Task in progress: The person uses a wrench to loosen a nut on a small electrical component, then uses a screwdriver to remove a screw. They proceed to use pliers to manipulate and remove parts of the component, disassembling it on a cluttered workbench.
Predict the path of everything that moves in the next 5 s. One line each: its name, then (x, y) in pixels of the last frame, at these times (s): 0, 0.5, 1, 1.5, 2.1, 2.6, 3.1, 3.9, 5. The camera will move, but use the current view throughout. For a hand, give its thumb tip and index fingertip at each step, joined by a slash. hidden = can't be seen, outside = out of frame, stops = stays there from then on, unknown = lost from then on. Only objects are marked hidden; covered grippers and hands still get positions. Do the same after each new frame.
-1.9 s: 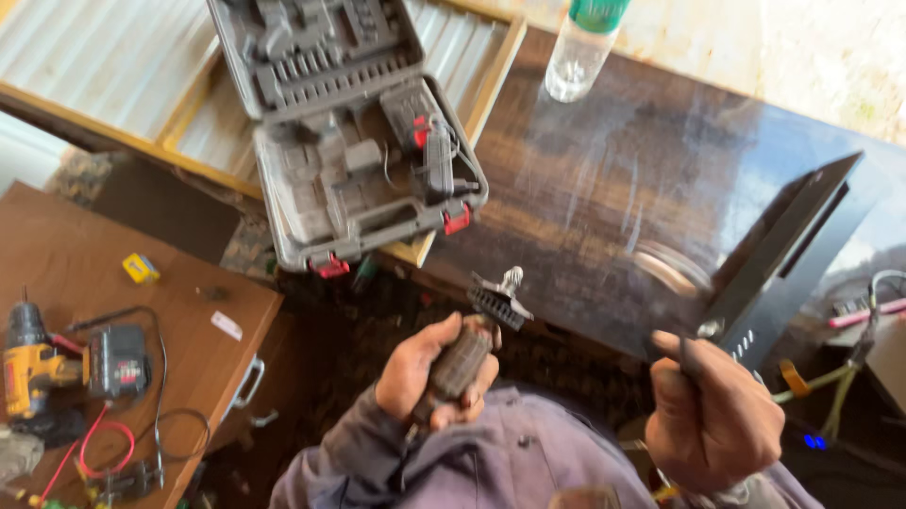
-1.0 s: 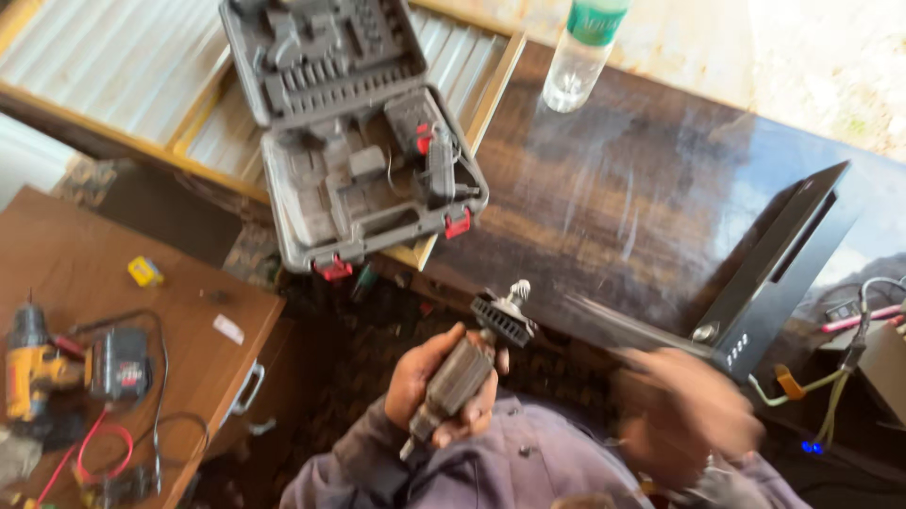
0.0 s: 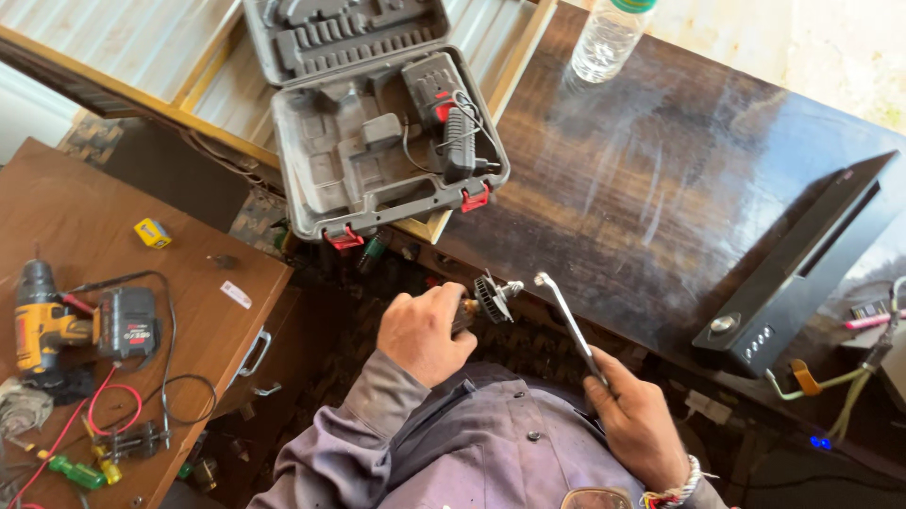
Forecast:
motor armature with black fan and pinion gear: (464, 311) (468, 310) (471, 304) (521, 275) (532, 265) (532, 260) (482, 298) (540, 367) (506, 452)
silver offset ring wrench: (578, 336) (564, 351) (558, 348) (594, 334) (606, 338) (612, 320) (604, 326) (640, 299) (375, 494)
left hand: (467, 330)/(459, 300) (460, 326)/(458, 302) (473, 318)/(455, 296) (509, 276)/(507, 263) (533, 278)/(524, 262) (544, 283)/(529, 264) (507, 311)/(487, 293) (478, 393)/(487, 359) (439, 482)/(425, 479)
right hand: (588, 382)/(588, 347) (572, 394)/(573, 349) (564, 390)/(568, 351) (591, 380)/(600, 343) (591, 370)/(608, 339) (603, 360)/(614, 330) (627, 377)/(611, 350) (518, 389)/(501, 356) (501, 484)/(488, 474)

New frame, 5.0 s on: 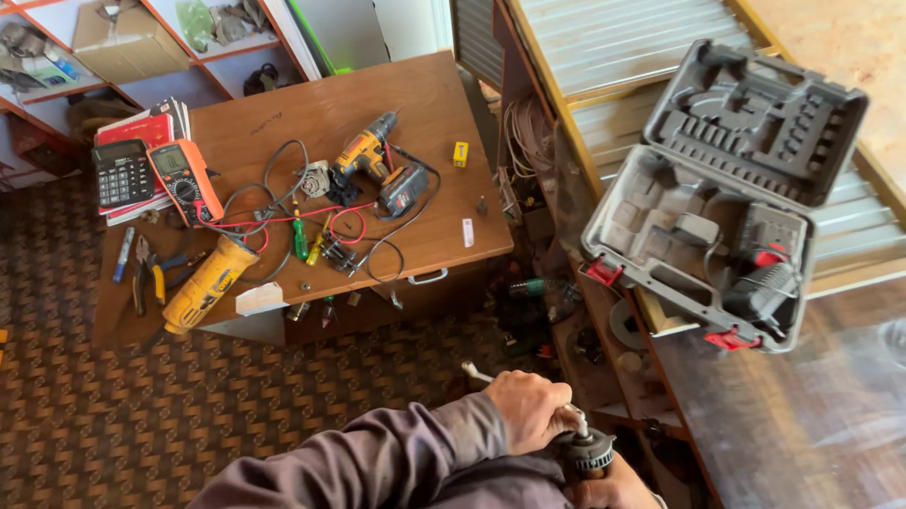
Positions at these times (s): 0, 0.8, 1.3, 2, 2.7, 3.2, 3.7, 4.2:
motor armature with black fan and pinion gear: (590, 464) (516, 429) (495, 397) (565, 407) (537, 369) (539, 386) (555, 385) (568, 394)
silver offset ring wrench: (521, 393) (408, 364) (379, 351) (428, 385) (443, 354) (441, 371) (459, 370) (466, 378)
left hand: (588, 433)/(565, 420) (459, 372)/(445, 376) (437, 351)/(423, 359) (435, 382)/(426, 415) (450, 347)/(434, 386) (451, 363)/(431, 395) (469, 361)/(454, 395) (469, 373)/(457, 410)
right hand: (567, 480)/(558, 464) (504, 457)/(502, 448) (487, 429)/(486, 425) (550, 417)/(549, 407) (522, 380)/(512, 380) (533, 398)/(508, 400) (547, 399)/(540, 400) (545, 410)/(538, 407)

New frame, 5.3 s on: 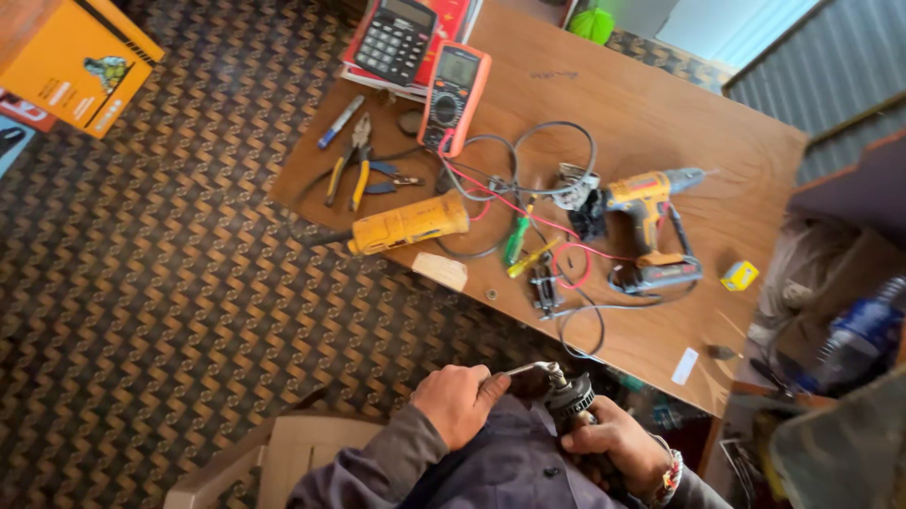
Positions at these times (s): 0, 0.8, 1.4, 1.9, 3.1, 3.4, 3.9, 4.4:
motor armature with black fan and pinion gear: (578, 418) (531, 310) (402, 260) (369, 252) (347, 247) (351, 255) (417, 311) (604, 417)
silver offset ring wrench: (495, 378) (444, 305) (327, 237) (316, 214) (305, 210) (310, 215) (389, 254) (566, 328)
left hand: (509, 377)/(478, 396) (475, 311)/(442, 322) (347, 245)/(326, 247) (321, 232)/(306, 227) (307, 230)/(296, 221) (314, 228)/(298, 226) (388, 273)/(377, 262) (567, 364)/(562, 331)
right hand: (567, 440)/(573, 437) (529, 332)/(524, 334) (387, 277)/(394, 275) (343, 265)/(357, 266) (324, 254)/(336, 260) (327, 262)/(339, 266) (394, 315)/(410, 322) (595, 404)/(586, 408)

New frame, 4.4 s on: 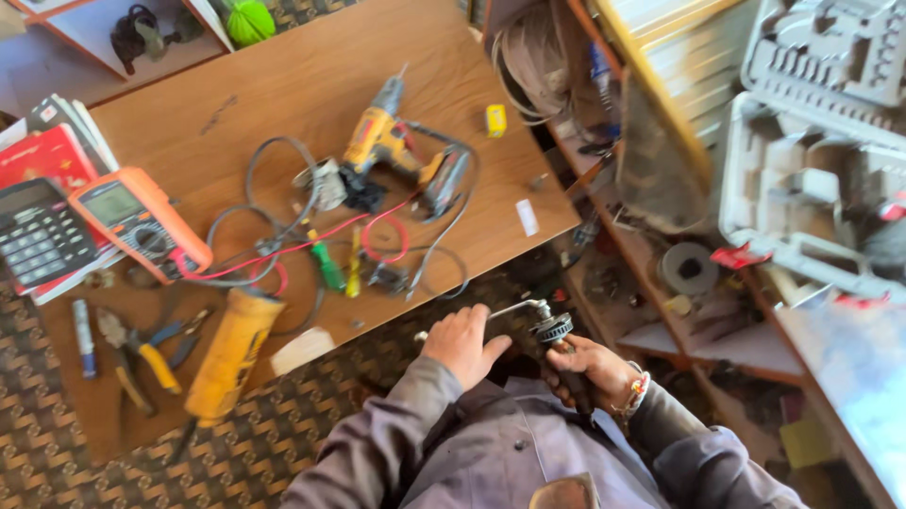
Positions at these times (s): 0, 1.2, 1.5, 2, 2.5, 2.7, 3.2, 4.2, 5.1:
motor armature with black fan and pinion gear: (563, 353) (582, 301) (569, 272) (571, 274) (576, 297) (574, 298) (569, 302) hidden (558, 266)
silver offset ring wrench: (483, 318) (543, 199) (547, 199) (531, 212) hidden hidden hidden hidden (523, 208)
left hand: (507, 343)/(482, 322) (586, 287)/(624, 246) (538, 242)/(540, 219) (515, 254)/(522, 235) (571, 282)/(610, 240) (578, 271)/(595, 251) (562, 275)/(597, 248) (549, 287)/(566, 261) (581, 248)/(568, 276)
right hand: (550, 353)/(548, 358) (556, 296)/(547, 282) (555, 278)/(557, 284) (558, 283)/(567, 290) (556, 292)/(555, 292) (554, 291)/(552, 288) (551, 297)/(555, 301) (537, 310)/(535, 308) (555, 283)/(549, 288)

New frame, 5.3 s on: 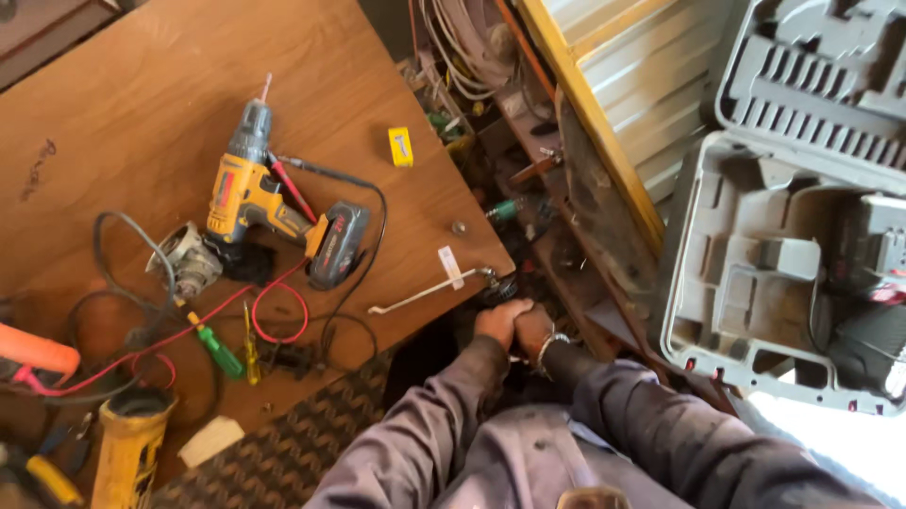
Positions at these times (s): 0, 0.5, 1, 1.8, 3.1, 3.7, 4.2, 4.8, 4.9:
motor armature with black fan and pinion gear: (505, 301) (521, 314) (519, 331) (515, 322) (519, 317) (511, 319) (511, 308) (525, 311) (526, 315)
silver offset ring wrench: (429, 291) (429, 291) (438, 313) (438, 316) (438, 309) (435, 296) stops
left hand: (523, 302)/(526, 310) (522, 314)/(527, 321) (422, 346)/(426, 321) (401, 345)/(408, 325) (399, 337)/(414, 316) (522, 311)/(523, 321) (528, 294)/(536, 319) (542, 306)/(551, 314) (542, 306)/(553, 316)
right hand: (503, 310)/(500, 318) (518, 325)/(522, 329) (502, 347)/(508, 356) (501, 342)/(509, 344) (506, 334)/(515, 339) (506, 338)/(502, 345) (507, 309)/(503, 316) (526, 331)/(524, 330) (526, 332)/(525, 331)

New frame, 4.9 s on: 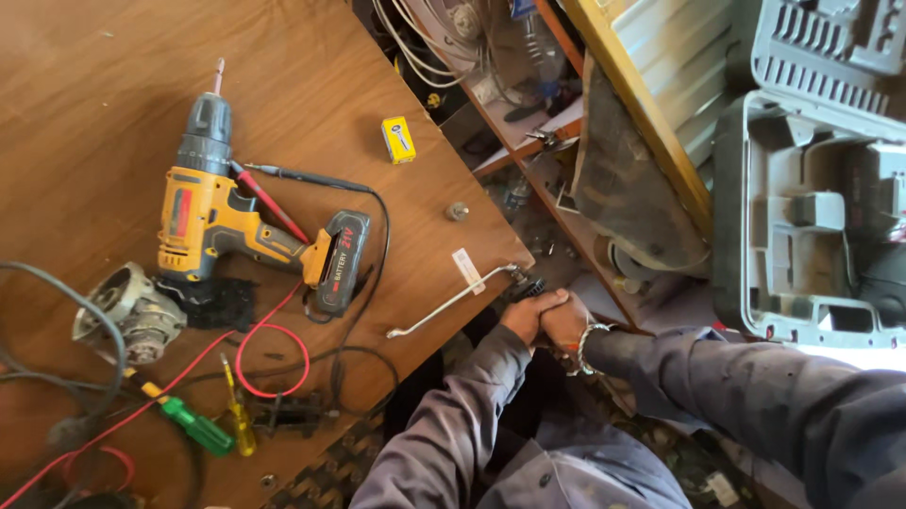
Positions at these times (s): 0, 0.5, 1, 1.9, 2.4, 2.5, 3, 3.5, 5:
motor armature with black fan and pinion gear: (535, 300) (541, 294) (536, 296) (537, 282) (541, 280) (545, 279) (540, 295) (550, 303) (542, 376)
silver offset ring wrench: (450, 303) (450, 303) (450, 303) (450, 303) (450, 303) (450, 303) (450, 303) (450, 303) (518, 312)
left hand: (559, 289)/(568, 297) (560, 282)/(570, 300) (555, 289)/(563, 290) (553, 287)/(563, 280) (551, 284)/(561, 262) (554, 280)/(554, 265) (545, 287)/(541, 281) (534, 308)/(525, 304) (587, 234)/(562, 224)
right hand: (535, 318)/(531, 317) (532, 316)/(530, 312) (529, 320)/(529, 310) (530, 301)/(535, 279) (541, 296)/(556, 281) (549, 290)/(563, 280) (539, 324)/(540, 328) (543, 316)/(564, 302) (541, 389)/(549, 360)

